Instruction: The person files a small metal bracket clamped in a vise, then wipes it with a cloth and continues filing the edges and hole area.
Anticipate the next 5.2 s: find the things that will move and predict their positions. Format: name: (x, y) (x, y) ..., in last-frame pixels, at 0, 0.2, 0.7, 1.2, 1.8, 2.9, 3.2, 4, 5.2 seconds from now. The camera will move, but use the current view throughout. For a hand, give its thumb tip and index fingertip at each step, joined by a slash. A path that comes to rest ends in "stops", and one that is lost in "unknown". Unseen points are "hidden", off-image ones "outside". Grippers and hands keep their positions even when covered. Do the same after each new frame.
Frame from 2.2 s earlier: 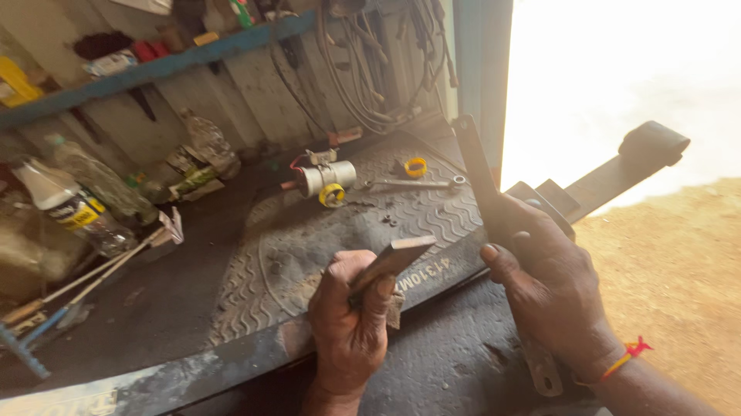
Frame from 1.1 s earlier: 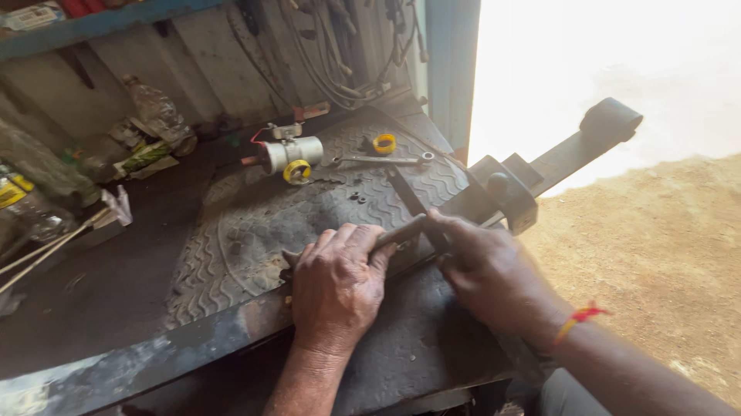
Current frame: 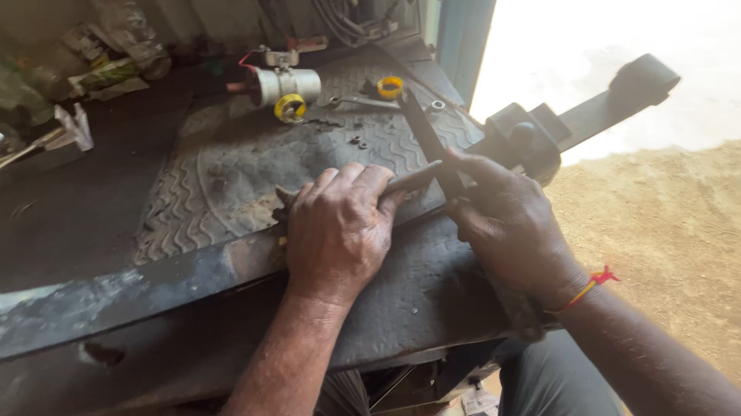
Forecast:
small rectangular metal plate with a hole: (403, 184) (405, 183) (401, 186) (363, 162) (446, 167) (425, 186) (423, 183) (431, 180) (426, 177)
long flat metal file blade: (454, 191) (458, 201) (459, 210) (456, 195) (456, 183) (468, 184) (472, 176) (473, 219) (492, 216)
left hand: (403, 192)/(385, 185) (403, 195)/(389, 181) (401, 196)/(383, 191) (373, 170)/(359, 149) (468, 163)/(457, 149) (431, 195)/(421, 191) (429, 193)/(420, 188) (420, 183)/(425, 187) (408, 189)/(409, 186)
right hand: (454, 203)/(450, 152) (453, 199)/(452, 146) (446, 207)/(443, 158) (451, 196)/(451, 149) (452, 196)/(450, 156) (460, 197)/(465, 143) (463, 191)/(463, 139) (468, 221)/(467, 193) (477, 216)/(465, 169)

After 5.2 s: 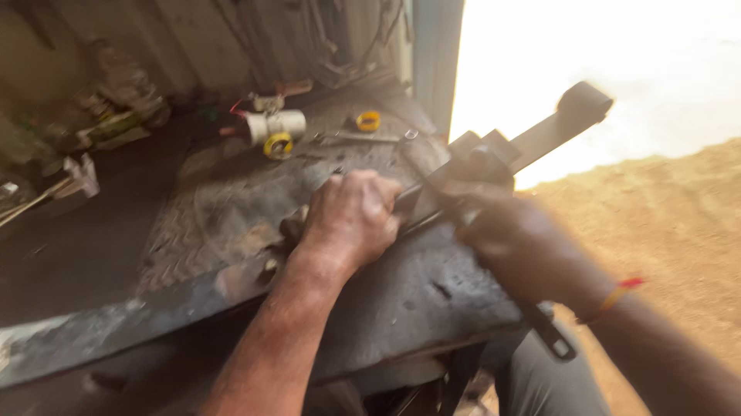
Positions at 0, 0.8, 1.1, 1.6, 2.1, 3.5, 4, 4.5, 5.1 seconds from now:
small rectangular metal plate with a hole: (406, 200) (409, 206) (407, 198) (410, 194) (247, 130) hidden hidden (289, 170) (266, 171)
long flat metal file blade: (469, 231) (481, 234) (475, 211) (459, 237) (332, 148) hidden hidden (358, 185) (358, 185)
dirty brown cloth: (294, 226) (294, 226) (294, 226) (294, 226) (319, 230) (321, 191) (322, 188) (326, 123) (344, 105)
left hand: (392, 212)/(392, 209) (385, 203)/(398, 205) (395, 205)/(399, 203) (398, 207)/(395, 215) (230, 119)/(253, 101) (245, 140)/(311, 123) (218, 136)/(302, 114) (199, 150)/(276, 123) (209, 147)/(239, 125)
right hand: (454, 232)/(441, 190) (455, 236)/(442, 198) (471, 223)/(456, 191) (449, 237)/(437, 192) (358, 186)/(316, 151) (276, 135)/(271, 127) (276, 150)/(278, 143) (299, 89)/(291, 87) (318, 106)/(305, 115)

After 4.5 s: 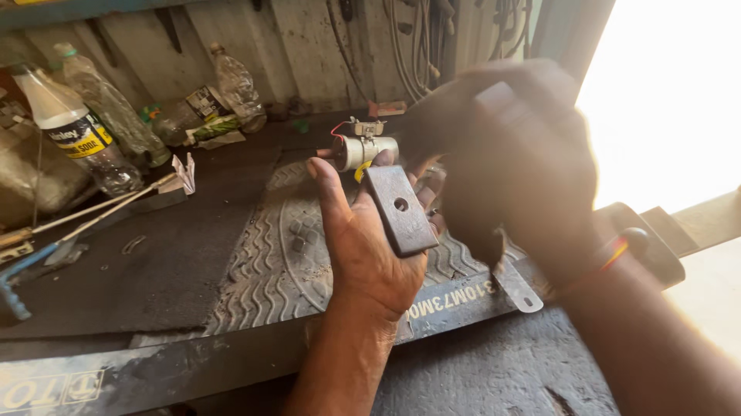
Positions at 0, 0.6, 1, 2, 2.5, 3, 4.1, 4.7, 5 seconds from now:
small rectangular metal plate with a hole: (401, 208) (373, 204) hidden hidden (487, 146) hidden (377, 199) (394, 221) (409, 217)
dirty brown cloth: (463, 168) (477, 142) (406, 191) (410, 187) (468, 167) (419, 182) (312, 163) (316, 200) (330, 162)
left hand: (309, 172)/(395, 151) (319, 170)/(353, 148) (368, 178)/(406, 164) (361, 168)/(414, 159) (433, 185)/(441, 184) (466, 197)/(433, 155) (315, 156)/(314, 146) (263, 154)/(270, 140) (349, 154)/(356, 158)
right hand: (462, 135)/(446, 128) (458, 147)/(439, 154) (431, 183)/(429, 180) (399, 192)/(396, 160) (489, 170)/(499, 134) (423, 167)/(382, 186) (372, 207)/(347, 193) (409, 181)/(374, 204) (429, 162)/(386, 188)

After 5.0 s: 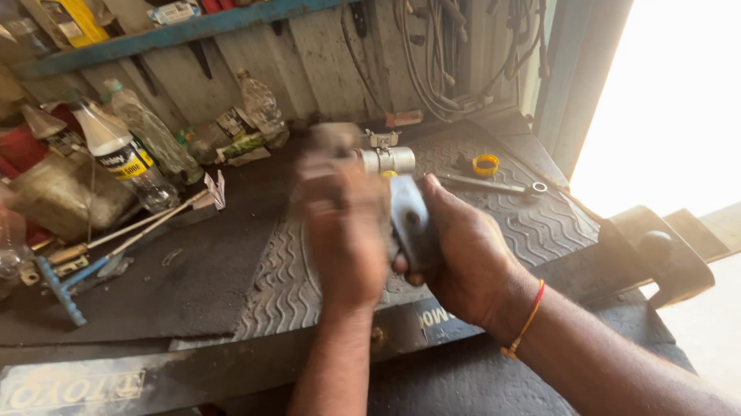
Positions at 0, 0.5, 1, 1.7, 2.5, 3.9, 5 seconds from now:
small rectangular metal plate with a hole: (413, 222) (447, 212) (459, 217) (426, 213) (419, 233) (456, 188) (402, 194)
dirty brown cloth: (338, 173) (414, 188) (416, 177) (364, 178) (345, 177) (391, 165) (371, 179)
left hand: (349, 164)/(360, 168) (428, 192)/(420, 141) (446, 197)/(427, 142) (385, 172)/(378, 164) (370, 172)/(359, 165) (398, 170)/(398, 139) (347, 159)/(374, 168)
right hand: (430, 168)/(391, 195) (456, 165)/(426, 173) (441, 164)/(426, 186) (419, 177)/(415, 202) (401, 189)/(397, 226) (468, 128)/(415, 167) (392, 205)/(393, 234)

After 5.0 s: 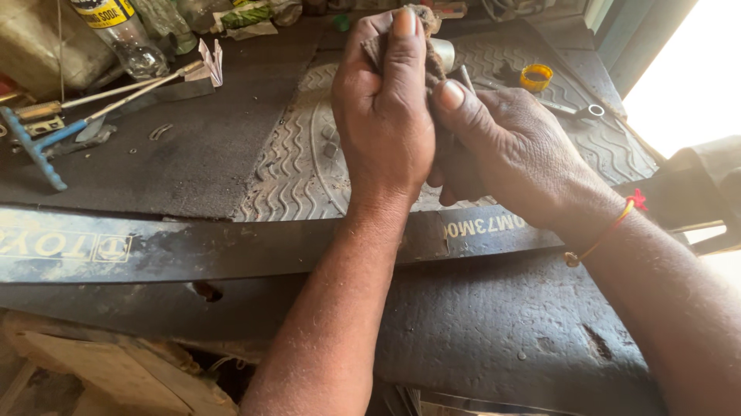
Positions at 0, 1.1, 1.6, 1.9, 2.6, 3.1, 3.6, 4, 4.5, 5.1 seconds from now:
small rectangular metal plate with a hole: (461, 83) (535, 60) (494, 116) (478, 117) (435, 118) (405, 119) (421, 151) (395, 121) (404, 85) (416, 79)
dirty brown cloth: (426, 55) (507, 86) (504, 66) (472, 60) (472, 139) (494, 128) (423, 118) (427, 150) (440, 104) (439, 113)
left hand: (401, 19)/(430, 43) (537, 84)/(535, 94) (560, 97)/(485, 46) (520, 69)/(469, 52) (437, 57)/(468, 60) (356, 50)/(389, 57) (372, 72)/(411, 79) (344, 68)/(376, 62) (362, 33)/(418, 23) (366, 35)/(418, 34)
right hand: (452, 91)/(434, 139) (576, 18)/(497, 61) (551, 45)/(485, 47) (481, 84)/(449, 92) (483, 108)/(451, 96) (493, 86)/(481, 72) (432, 145)/(406, 98) (449, 158)/(426, 148) (430, 150)/(422, 99) (436, 99)/(443, 106)

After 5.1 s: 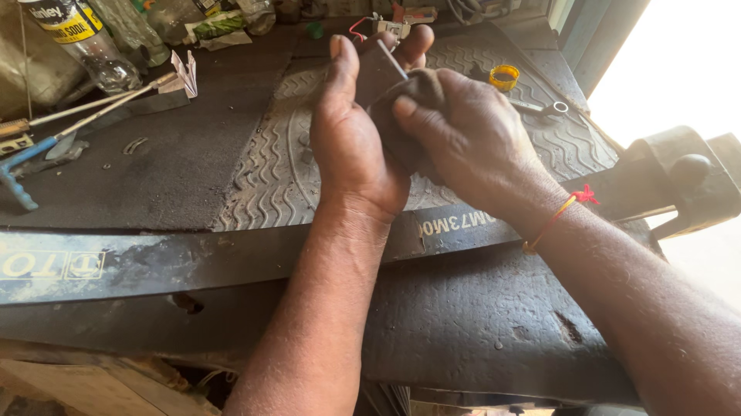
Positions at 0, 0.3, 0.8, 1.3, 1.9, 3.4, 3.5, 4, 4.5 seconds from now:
small rectangular metal plate with a hole: (382, 83) (392, 74) (411, 80) (404, 98) hidden (400, 99) (411, 109) (470, 164) hidden
dirty brown cloth: (408, 116) (411, 108) (431, 97) (439, 93) (390, 112) (394, 131) (403, 119) (489, 42) (375, 119)
left hand: (330, 42)/(382, 40) (346, 42)/(396, 31) (374, 57)/(389, 38) (358, 61)/(385, 47) (316, 62)/(389, 73) (357, 73)/(441, 65) (378, 73)/(449, 69) (451, 93)/(495, 99) (319, 90)/(361, 77)
right hand: (403, 102)/(412, 109) (415, 84)/(416, 99) (430, 73)/(428, 108) (437, 69)/(424, 105) (399, 109)/(399, 88) (393, 134)/(378, 108) (407, 106)/(395, 80) (495, 45)/(496, 29) (380, 147)/(379, 91)

